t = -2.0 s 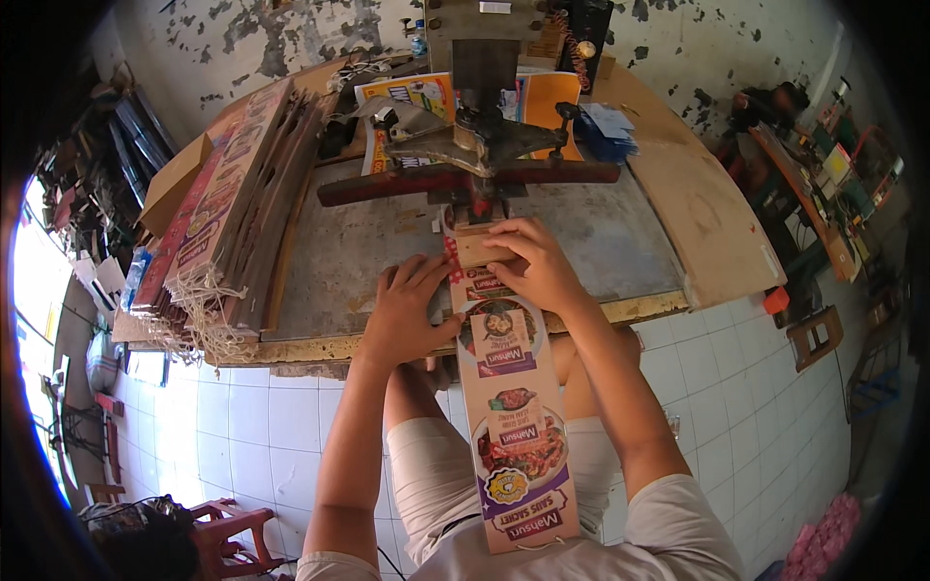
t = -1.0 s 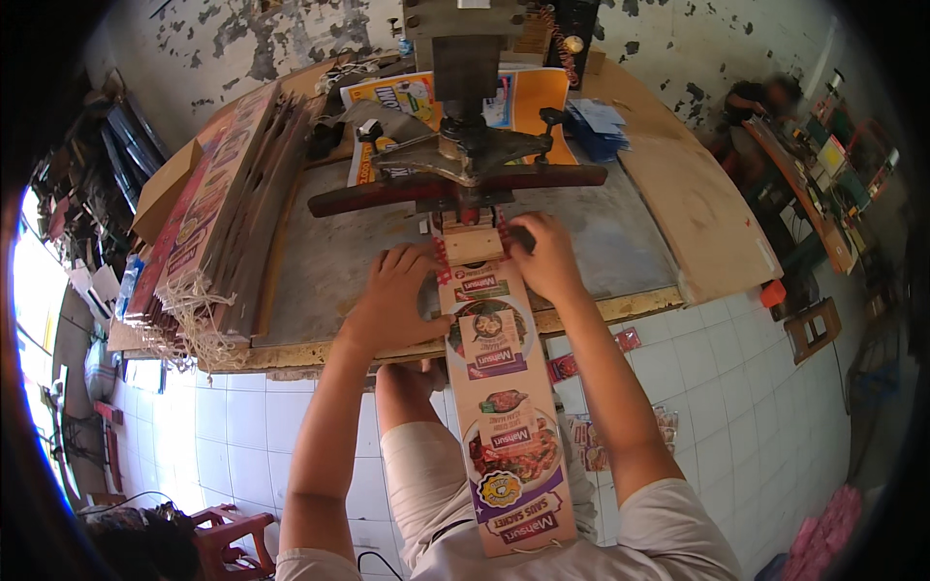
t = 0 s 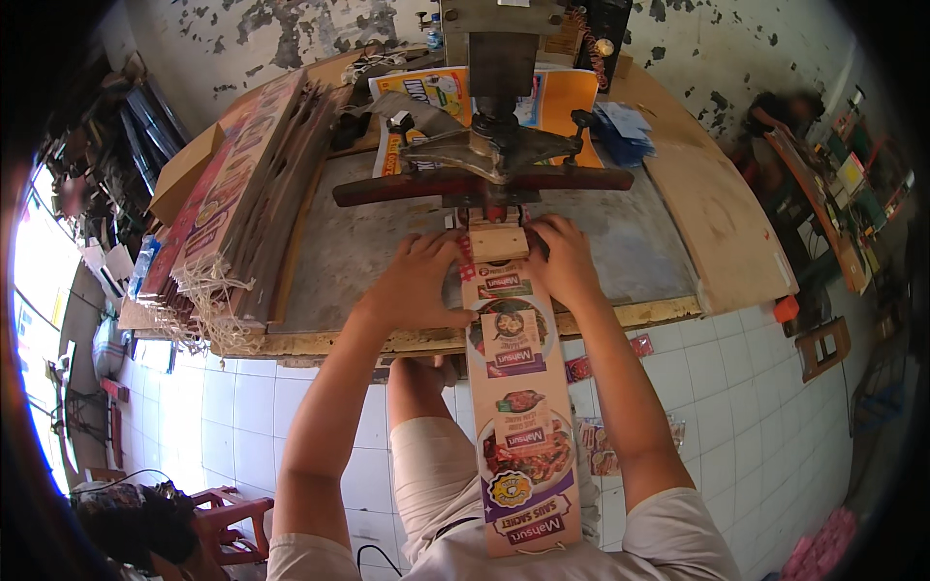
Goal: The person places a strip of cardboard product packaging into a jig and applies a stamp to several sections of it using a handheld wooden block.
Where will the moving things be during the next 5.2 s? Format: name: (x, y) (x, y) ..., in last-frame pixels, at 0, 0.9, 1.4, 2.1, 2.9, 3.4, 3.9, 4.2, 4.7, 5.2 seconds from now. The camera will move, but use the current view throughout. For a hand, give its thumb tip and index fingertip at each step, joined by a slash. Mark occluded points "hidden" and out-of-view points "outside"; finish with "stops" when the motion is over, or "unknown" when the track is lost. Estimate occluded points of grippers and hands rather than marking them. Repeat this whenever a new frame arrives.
wooden stamp block: (497, 240) (498, 250) (655, 254) (665, 257) stops
left hand: (466, 315)/(457, 261) (468, 316)/(450, 265) (437, 347)/(414, 312) (433, 358)/(413, 329) stops
right hand: (534, 248)/(529, 230) (515, 280)/(514, 252) (649, 295)/(662, 276) (586, 344)/(601, 313) stops

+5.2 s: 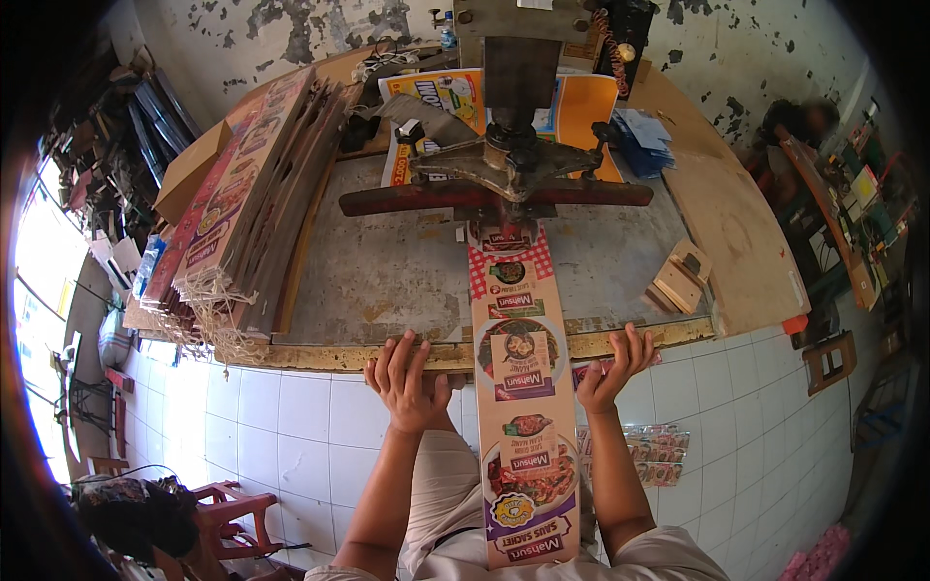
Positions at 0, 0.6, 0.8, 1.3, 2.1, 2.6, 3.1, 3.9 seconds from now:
printed cardboard packaging strip: (525, 407) (525, 407) (525, 407) (525, 407) (528, 397) (529, 394) (527, 372) (523, 343)
right hand: (596, 362)/(615, 333) (596, 361)/(615, 333) (596, 360)/(614, 333) (596, 361)/(615, 333) (561, 370)/(560, 332) (547, 368)/(551, 325) (536, 343)/(551, 299) (542, 308)/(547, 271)

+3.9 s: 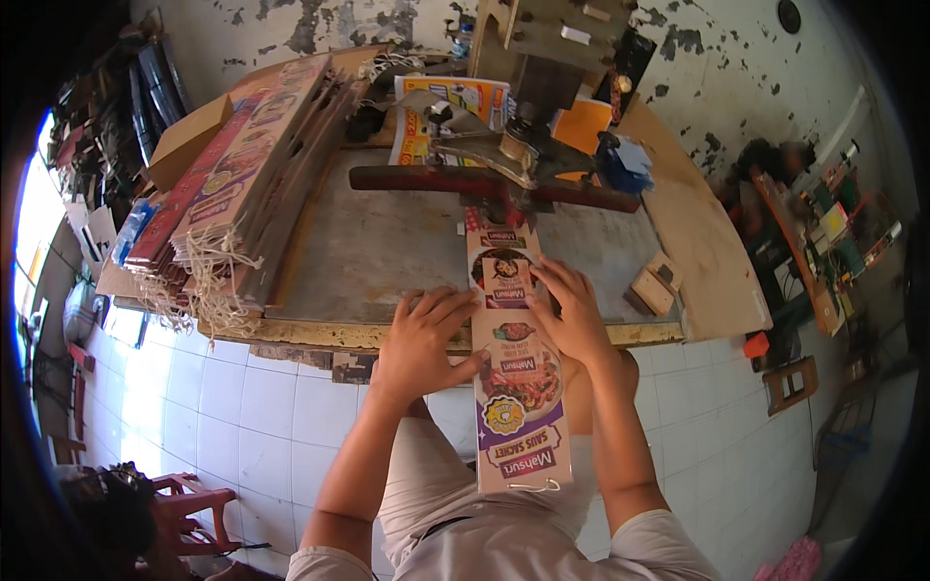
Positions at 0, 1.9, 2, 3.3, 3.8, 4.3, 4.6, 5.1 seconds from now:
wooden stamp block: (657, 283) (657, 283) (657, 283) (657, 283) (657, 283) (656, 283) (645, 277) (525, 328)
left hand: (480, 353)/(475, 305) (479, 367)/(468, 317) (478, 367)/(468, 317) (477, 366)/(467, 316) (476, 365)/(467, 315) (448, 360)/(474, 321) (459, 350)/(475, 321) (453, 347)/(466, 325)
right hand: (529, 300)/(535, 268) (532, 316)/(540, 285) (532, 316)/(540, 285) (531, 314)/(539, 284) (530, 313)/(538, 284) (646, 301)/(656, 280) (631, 313)/(643, 285) (556, 361)/(560, 329)

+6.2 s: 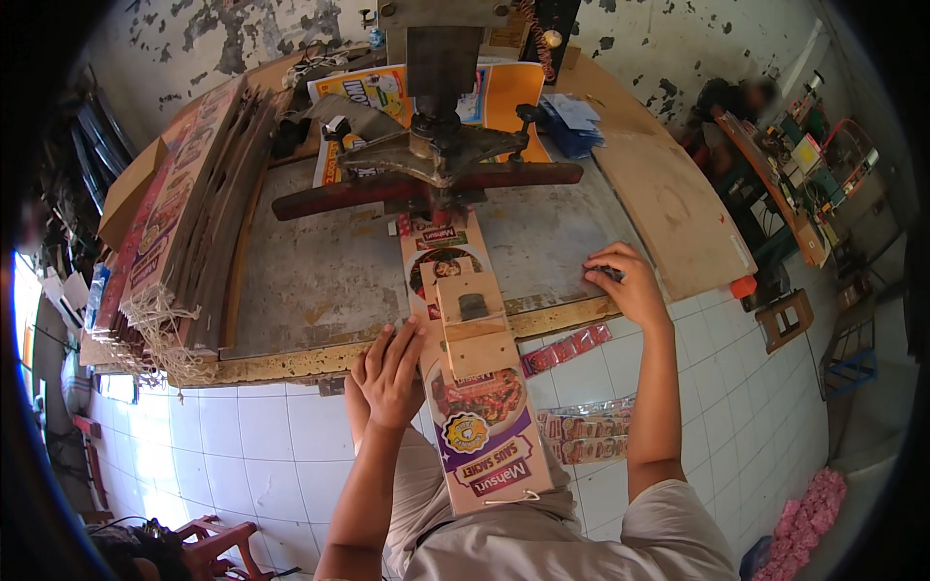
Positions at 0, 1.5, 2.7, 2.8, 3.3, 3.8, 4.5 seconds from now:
right hand: (589, 277)/(589, 267) (481, 308)/(463, 279) (476, 324)/(461, 273) (477, 325)/(461, 277) (478, 323)/(461, 284) (476, 324)/(470, 289) (486, 337)/(486, 303)

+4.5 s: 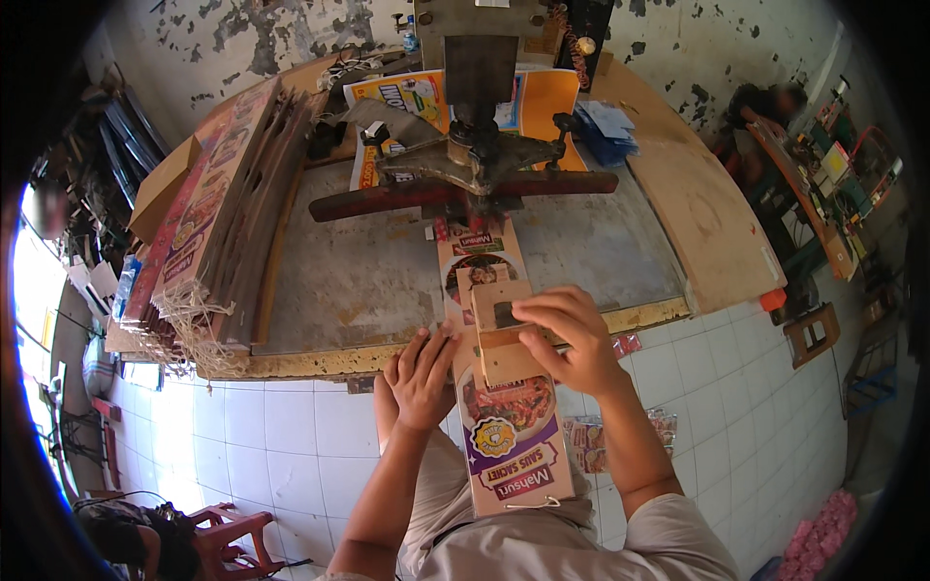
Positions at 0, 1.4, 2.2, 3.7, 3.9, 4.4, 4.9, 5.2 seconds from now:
wooden stamp block: (507, 333) (478, 249) stops
left hand: (444, 359)/(452, 335) (448, 364)/(457, 333) (454, 366)/(457, 339) (427, 277)/(438, 246) (427, 279)/(437, 244) (428, 279)/(437, 245) stops
right hand: (518, 344)/(519, 310) (482, 280)/(477, 248) (485, 278)/(481, 251) (520, 264)/(512, 241) (521, 264)/(514, 240) (518, 263)/(513, 240) (514, 265)/(512, 246) (514, 257)/(512, 237)

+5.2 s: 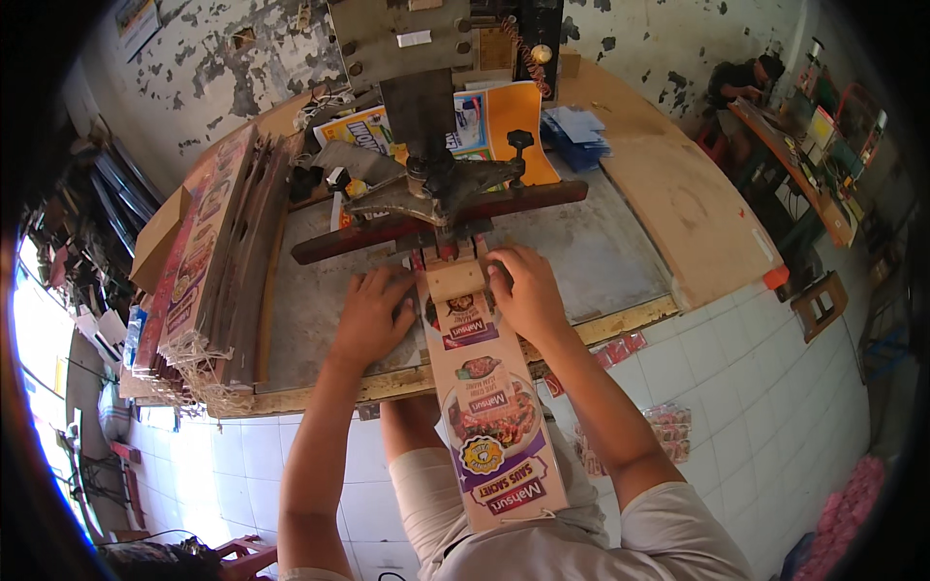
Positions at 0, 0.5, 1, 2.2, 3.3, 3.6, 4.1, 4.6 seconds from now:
wooden stamp block: (455, 273) (457, 283) (625, 260) (633, 262) stops
left hand: (407, 306)/(413, 277) (419, 341)/(428, 311) (409, 401)/(395, 375) (415, 398)/(395, 384) stops
right hand: (494, 276)/(490, 257) (478, 310)/(474, 283) (628, 300)/(637, 284) (568, 362)/(576, 331) stops

